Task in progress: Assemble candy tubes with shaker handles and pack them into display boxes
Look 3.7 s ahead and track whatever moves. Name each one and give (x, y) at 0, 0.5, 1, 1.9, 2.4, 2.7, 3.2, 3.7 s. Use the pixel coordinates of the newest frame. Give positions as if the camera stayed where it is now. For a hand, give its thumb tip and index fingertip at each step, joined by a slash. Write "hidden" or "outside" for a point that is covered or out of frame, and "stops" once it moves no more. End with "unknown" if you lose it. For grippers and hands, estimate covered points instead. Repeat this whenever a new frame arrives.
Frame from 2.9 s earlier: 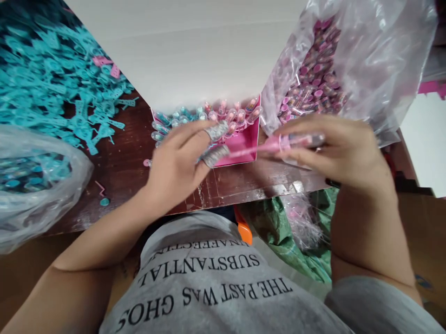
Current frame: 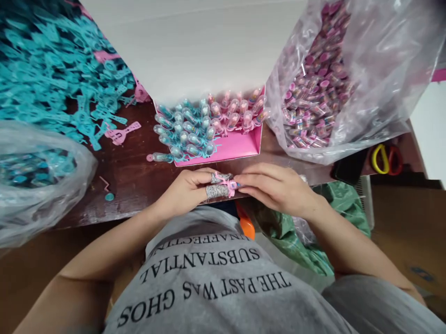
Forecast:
pair of pink shaker handles: (226, 186) (229, 176) (228, 177) (226, 172) (254, 151) (237, 141) (232, 139) (228, 136)
pink shaker handle: (121, 134) (121, 134) (121, 134) (121, 134) (121, 134) (121, 134) (124, 130) (147, 183)
clear candy tube with pink cap: (238, 184) (246, 173) (239, 165) (240, 162) (282, 148) (249, 138) (226, 132) (221, 135)
clear candy tube with pink cap: hidden hidden (303, 123) (249, 176) (292, 152) (254, 140) (245, 135) (236, 131)
left hand: (229, 190)/(233, 186) (230, 177)/(234, 178) (234, 173)/(225, 179) (237, 185)/(233, 178) (210, 199)/(213, 193) (157, 180)/(162, 176) (132, 127)/(130, 117) (148, 197)/(154, 181)
right hand: (243, 189)/(232, 182) (266, 155)/(257, 151) (296, 129)/(293, 116) (251, 177)/(246, 169) (257, 159)/(249, 148) (241, 142)/(240, 140) (226, 132)/(235, 140) (290, 112)/(293, 106)

